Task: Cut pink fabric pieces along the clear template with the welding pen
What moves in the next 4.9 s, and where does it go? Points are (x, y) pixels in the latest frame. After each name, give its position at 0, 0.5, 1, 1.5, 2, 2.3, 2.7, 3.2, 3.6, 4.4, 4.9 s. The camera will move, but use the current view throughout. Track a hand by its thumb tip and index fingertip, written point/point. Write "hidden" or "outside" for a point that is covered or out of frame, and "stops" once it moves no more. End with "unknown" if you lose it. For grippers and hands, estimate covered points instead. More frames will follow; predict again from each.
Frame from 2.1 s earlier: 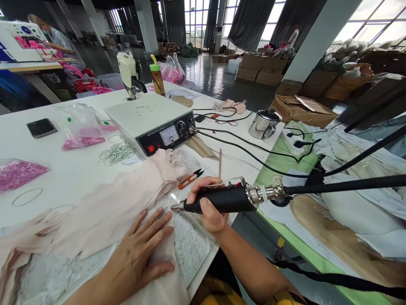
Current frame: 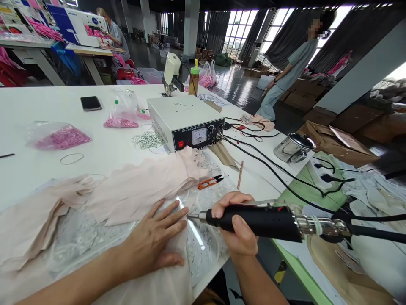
black welding pen: (255, 221) (255, 217) (254, 215) (271, 228) (265, 231) (264, 230) (262, 231) (262, 229) (263, 227) (258, 225) (271, 253)
pale pink fabric piece: (155, 284) (155, 284) (155, 284) (155, 284) (155, 284) (155, 284) (155, 284) (155, 284) (174, 279) (170, 280) outside
left hand: (181, 259)/(186, 224) (181, 255)/(182, 245) (181, 257)/(182, 246) (179, 258)/(181, 245) (178, 257)/(181, 246) (178, 257)/(182, 245) (179, 255)/(181, 245) (182, 252)/(182, 243) (178, 257)/(186, 256) (172, 263)/(186, 258) (178, 271)/(185, 261)
right hand: (238, 217)/(234, 206) (235, 213)/(233, 204) (237, 212)/(233, 202) (252, 227)/(246, 214) (245, 232)/(238, 218) (244, 232)/(238, 218) (237, 234)/(235, 222) (236, 229)/(235, 219) (239, 225)/(236, 216) (238, 227)/(233, 212) (252, 254)/(241, 238)

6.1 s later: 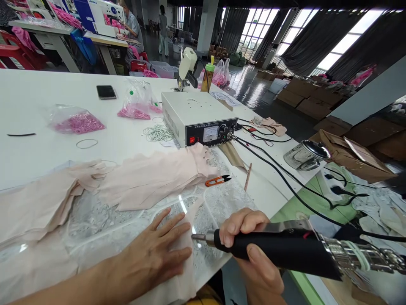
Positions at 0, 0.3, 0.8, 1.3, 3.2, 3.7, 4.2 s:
black welding pen: (277, 248) (289, 249) (284, 241) (282, 237) stops
pale pink fabric piece: (152, 290) (152, 290) outside hidden outside outside outside
left hand: (185, 263)/(187, 254) (178, 263)/(191, 251) (153, 258)/(149, 261) outside outside outside outside
right hand: (253, 245)/(245, 233) (270, 243)/(261, 228) unknown

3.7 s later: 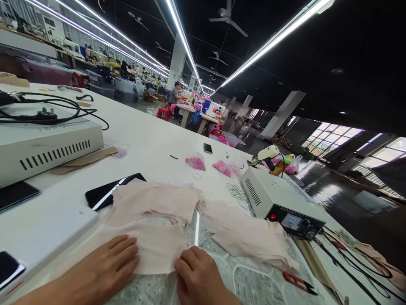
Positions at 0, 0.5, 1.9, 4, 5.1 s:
pale pink fabric piece: (150, 250) (164, 243) (235, 222) (241, 223) (241, 223)
pale pink fabric piece: (155, 201) (155, 201) (155, 201) (221, 280) (236, 287)
left hand: (140, 267)/(141, 269) (137, 227)/(137, 234) (216, 212)/(215, 208) unknown
right hand: (182, 283)/(174, 274) (194, 243)/(191, 242) (250, 208)/(251, 204) outside outside

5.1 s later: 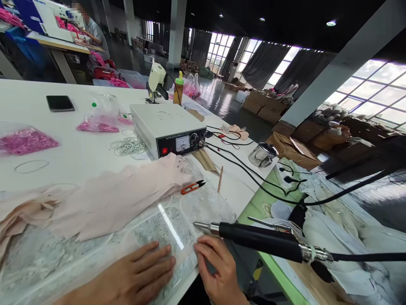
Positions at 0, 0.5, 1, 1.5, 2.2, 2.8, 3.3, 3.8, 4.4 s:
black welding pen: (261, 241) (261, 241) (261, 241) (260, 242) (256, 249) (252, 246) (248, 245) (244, 244) (234, 253)
left hand: (138, 285)/(177, 277) (142, 295)/(177, 276) (138, 285)/(175, 276) (143, 294)/(178, 277) (138, 291)/(176, 278) (137, 288)/(176, 277) (139, 287)/(175, 277) (140, 288)/(175, 276) (149, 293)/(174, 277)
right hand: (203, 252)/(193, 250) (204, 252)/(194, 248) (206, 254)/(200, 250) (256, 233)/(248, 215) (253, 239)/(239, 238) (243, 242)/(235, 238) (241, 241)/(232, 233) (234, 240)/(227, 234) (223, 248)/(216, 243)

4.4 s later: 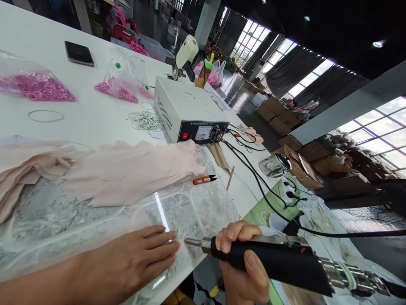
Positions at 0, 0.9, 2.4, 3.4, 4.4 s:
black welding pen: (270, 261) (281, 277) (310, 285) (293, 257) (293, 241)
pale pink fabric piece: (121, 256) (121, 256) (98, 282) (99, 264) (105, 251)
left hand: (158, 271)/(181, 260) (148, 264)/(179, 262) (142, 251)/(164, 248) (156, 241)/(174, 232) (158, 240)/(168, 236)
right hand: (250, 250)/(241, 243) (255, 263)/(245, 256) (258, 252)/(253, 242) (252, 232)/(249, 223) (247, 220)/(246, 213)

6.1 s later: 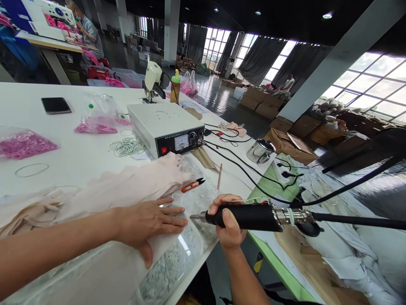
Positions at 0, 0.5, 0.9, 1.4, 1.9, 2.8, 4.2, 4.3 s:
black welding pen: (244, 217) (242, 215) (241, 217) (242, 216) (240, 242) (244, 224) (243, 218) (243, 218)
left hand: (155, 265)/(187, 234) (151, 269)/(187, 235) (154, 268)/(187, 236) (152, 268)/(186, 237) (150, 273)/(183, 245) (156, 276)/(173, 252) (156, 269)/(160, 255) (156, 268)/(161, 254)
right hand: (226, 209)/(224, 203) (224, 207)/(222, 202) (223, 209)/(221, 204) (224, 208)/(221, 203) (225, 234)/(218, 225) (224, 215)/(221, 210) (224, 210)/(220, 205) (224, 210)/(220, 205)

